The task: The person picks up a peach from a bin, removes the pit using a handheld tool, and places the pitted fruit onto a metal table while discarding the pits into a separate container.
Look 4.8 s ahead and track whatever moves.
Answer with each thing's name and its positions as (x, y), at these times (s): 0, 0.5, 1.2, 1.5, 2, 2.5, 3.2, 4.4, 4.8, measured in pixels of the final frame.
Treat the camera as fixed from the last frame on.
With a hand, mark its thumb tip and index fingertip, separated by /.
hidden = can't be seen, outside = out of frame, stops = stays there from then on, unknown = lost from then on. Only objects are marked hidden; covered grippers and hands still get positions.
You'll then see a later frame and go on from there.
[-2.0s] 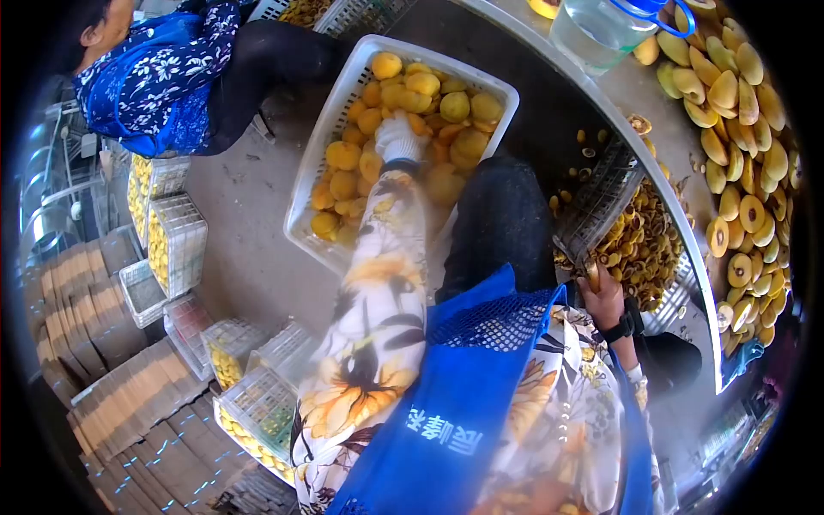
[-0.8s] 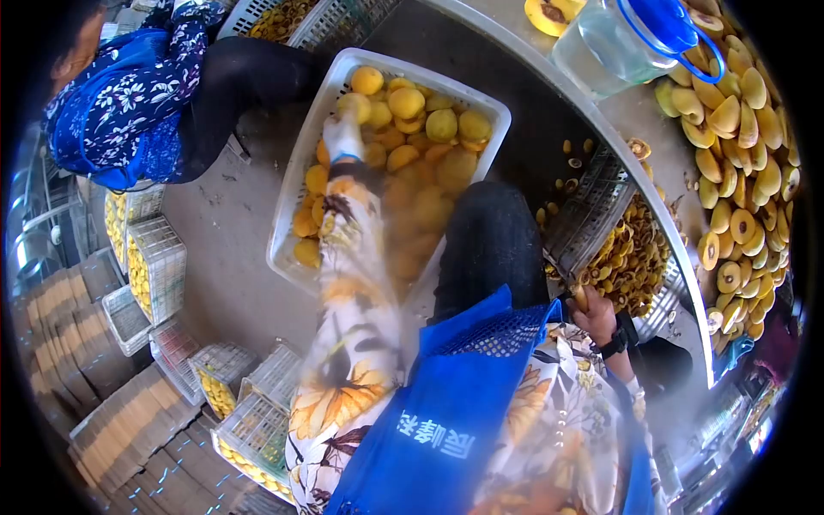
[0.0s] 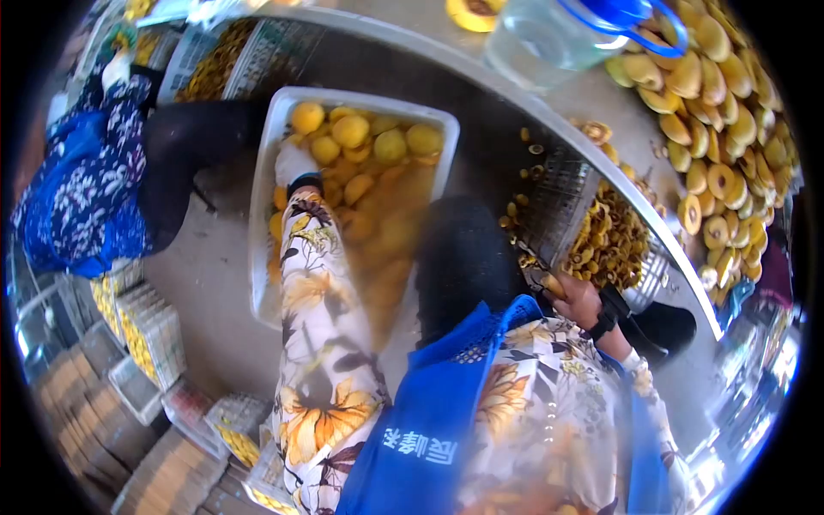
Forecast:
wooden-handled pitting tool: (547, 279) (587, 294) (661, 337) (704, 329) (685, 314) (660, 315) (652, 315) (644, 337) (644, 325)
yellow peach half: hidden hidden hidden (702, 304) (682, 293) (674, 309) (667, 307) (659, 315) (653, 302)
left hand: (307, 142)/(292, 151) (386, 157)/(363, 147) (696, 229)/(691, 218) (693, 307)/(705, 300) (690, 287)/(688, 282) (680, 299)/(684, 287) (680, 290)/(676, 287) (675, 294)/(670, 301) (667, 280)/(659, 287)
right hand: (547, 299)/(553, 283) (581, 313)/(591, 292) (652, 346)/(662, 332) (697, 336)/(702, 316) (674, 323)/(691, 308) (648, 329)/(659, 327) (638, 333)/(648, 329) (628, 350)/(630, 346) (631, 339)/(630, 334)

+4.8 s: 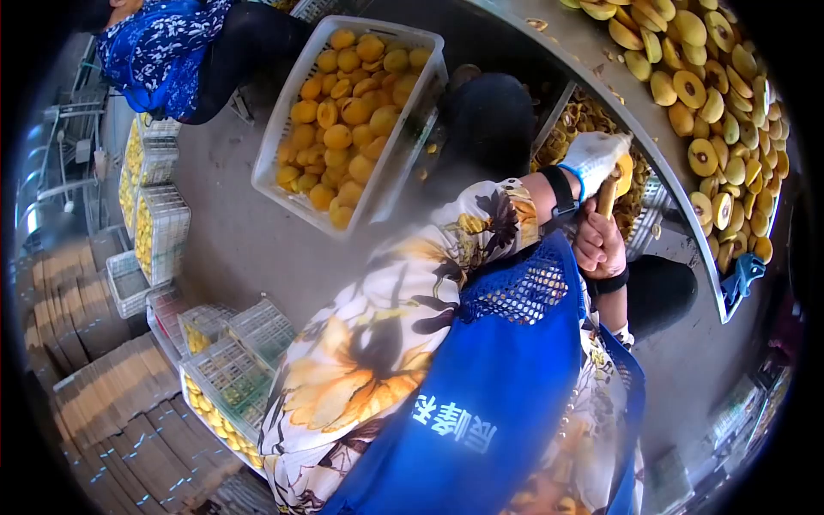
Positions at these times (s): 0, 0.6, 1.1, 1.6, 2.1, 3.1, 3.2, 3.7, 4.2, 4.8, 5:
wooden-handled pitting tool: (608, 193) (623, 181) (596, 190) (677, 234) (705, 174) (621, 173) (619, 171) (620, 172) (620, 176) stops
yellow peach half: (619, 174) (591, 130) hidden hidden hidden hidden hidden hidden hidden hidden hidden
yellow peach half: hidden hidden hidden (708, 85) (697, 148) (638, 149) (636, 146) (637, 153) (635, 156) (638, 154) (643, 157)
left hand: (627, 137)/(624, 158) (570, 86)/(601, 117) (434, 66)/(412, 54) (696, 113)/(704, 92) (684, 141)/(695, 119) (658, 103)/(649, 145) (661, 108)/(649, 144) (647, 115)/(649, 134) (648, 118)/(642, 138) (654, 120)/(646, 137) (655, 113)/(655, 142)
right hand: (593, 212)/(591, 207) (605, 192)/(603, 190) (583, 195)/(584, 196) (665, 238)/(669, 238) (693, 164)/(686, 153) (615, 196)/(626, 192) (613, 194)/(622, 190) (610, 195)/(606, 185) (603, 201)/(599, 195) (605, 205)/(598, 200) (608, 204)/(605, 198)

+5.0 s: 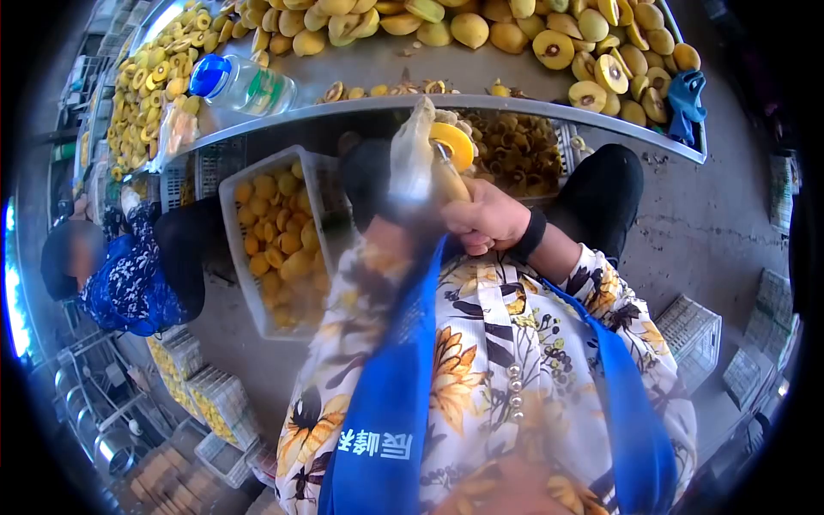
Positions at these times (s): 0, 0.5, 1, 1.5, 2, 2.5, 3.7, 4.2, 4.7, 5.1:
wooden-handled pitting tool: (449, 178) (472, 172) (507, 164) (512, 135) (483, 122) (488, 147) (484, 154) (472, 149) (468, 146) (464, 152)
yellow peach half: hidden hidden (435, 4) (442, 27) (460, 124) (473, 127) (478, 133) (467, 127) (457, 124) (459, 131)
left hand: (426, 99)/(454, 118) (302, 169)/(286, 163) (453, 29)/outside (435, 17)/(439, 13) (465, 120)/(466, 109) (448, 115)/(459, 103) (458, 119)/(459, 109) (442, 103)/(452, 98) (423, 89)/(462, 97) (442, 103)/(458, 114)
right hand: (447, 216)/(444, 211) (468, 196)/(478, 188) (495, 178)/(504, 176) (505, 157)/(520, 140) (476, 142)/(487, 112) (493, 181)/(505, 163) (486, 189)/(498, 176) (473, 184)/(484, 173) (462, 180)/(481, 170) (465, 181)/(472, 175)

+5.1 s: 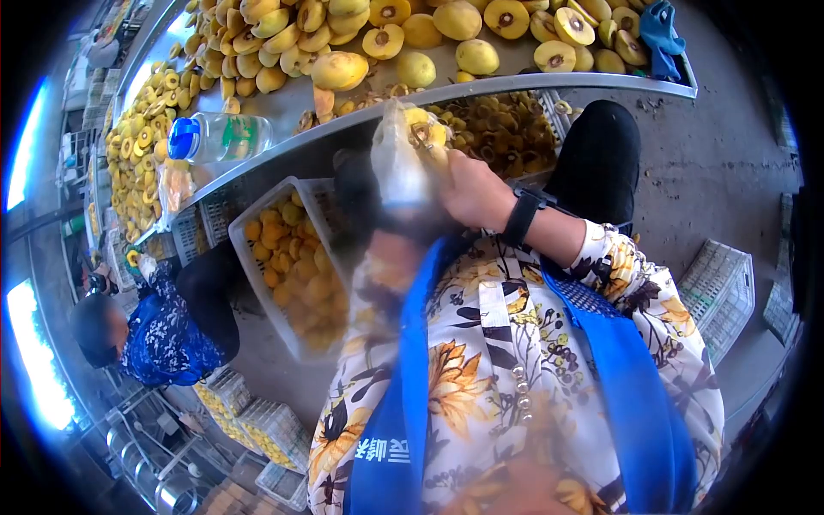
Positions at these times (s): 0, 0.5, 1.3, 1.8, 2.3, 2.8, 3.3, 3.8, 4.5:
wooden-handled pitting tool: (435, 152) (437, 164) (417, 184) (456, 162) (449, 147) (444, 105) (418, 149) (424, 150) (418, 179)
yellow peach half: (424, 133) (429, 137) (402, 149) hidden hidden hidden hidden hidden hidden
yellow peach half: (323, 104) (323, 104) (323, 104) (323, 104) (318, 84) (400, 125) (397, 135) (401, 133) (407, 150)
left hand: (398, 109)/(418, 116) (410, 109)/(428, 114) (369, 125)/(405, 129) (281, 242)/(275, 246) (333, 92)/(314, 86) (366, 136)/(376, 106) (370, 138)/(376, 123) (360, 131)/(381, 114) (368, 129)/(393, 129)
right hand: (442, 182)/(450, 173) (442, 194)/(447, 191) (429, 219)/(424, 214) (457, 180)/(468, 168) (444, 169)/(447, 137) (422, 127)/(417, 118) (437, 176)/(446, 157) (438, 186)/(446, 165) (428, 203)/(429, 183)

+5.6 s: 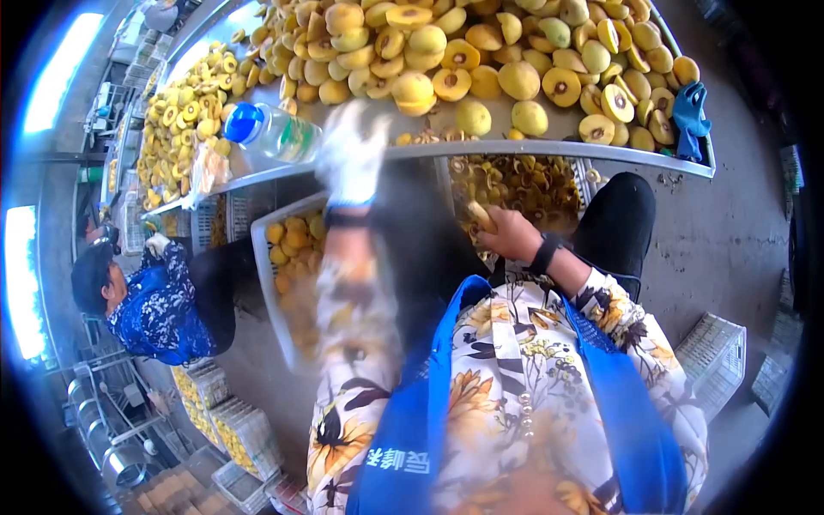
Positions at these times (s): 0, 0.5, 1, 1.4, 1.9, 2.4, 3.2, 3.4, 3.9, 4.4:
wooden-handled pitting tool: (478, 214) (498, 176) (477, 158) (477, 186) (467, 199) (469, 212) (500, 211) (516, 194) (515, 140) (484, 166)
yellow peach half: (412, 88) (403, 93) (462, 139) (466, 160) (459, 168) (464, 175) hidden hidden hidden hidden
yellow peach half: (416, 106) (416, 106) (416, 106) (416, 106) (416, 106) (416, 106) (418, 101) (434, 109) (468, 121) (458, 153)
left hand: (382, 119)/(360, 103) (378, 81)/(389, 76) (450, 137)/(449, 125) (451, 129)/(467, 140) (437, 143)/(451, 146) (435, 142)/(455, 147) (426, 109)/(406, 93) (434, 100)/(424, 88) (472, 122)/(445, 95) (441, 149)/(443, 134)
right hand: (482, 230)/(479, 214) (494, 194)/(503, 180) (493, 188)/(501, 173) (490, 212)/(496, 193) (465, 226)/(471, 214) (466, 247)/(461, 238) (492, 230)/(499, 217) (506, 212)/(514, 189) (500, 158)/(517, 130) (489, 196)/(500, 176)

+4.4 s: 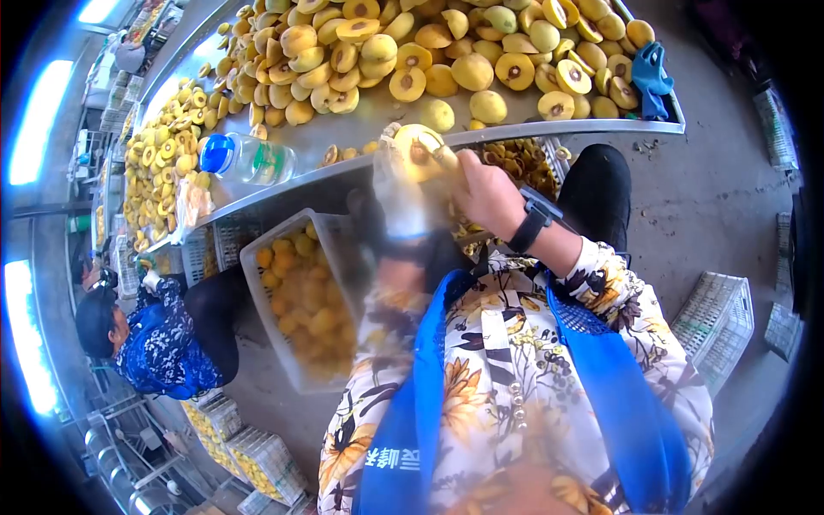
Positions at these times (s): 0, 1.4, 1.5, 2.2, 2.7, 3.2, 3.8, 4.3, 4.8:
wooden-handled pitting tool: (444, 158) (440, 206) (438, 205) (434, 213) (431, 215) (455, 197) (444, 182) (452, 205) (453, 210)
yellow peach half: (418, 151) (432, 178) (434, 177) (433, 183) (433, 184) (383, 184) (333, 242) hidden hidden
left hand: (399, 148)/(401, 134) (401, 156)/(422, 154) (406, 157)/(422, 154) (413, 159)/(424, 158) (408, 160)/(423, 158) (347, 183)/(372, 166) (323, 242)/(326, 230) (346, 356)/(331, 362) (346, 358)/(323, 358)
right hand: (454, 186)/(462, 166) (444, 227)/(449, 222) (443, 229)/(448, 225) (434, 243)/(431, 242) (438, 243)/(433, 239) (454, 217)/(455, 213) (431, 208)/(431, 194) (446, 227)/(446, 220) (447, 232)/(447, 223)

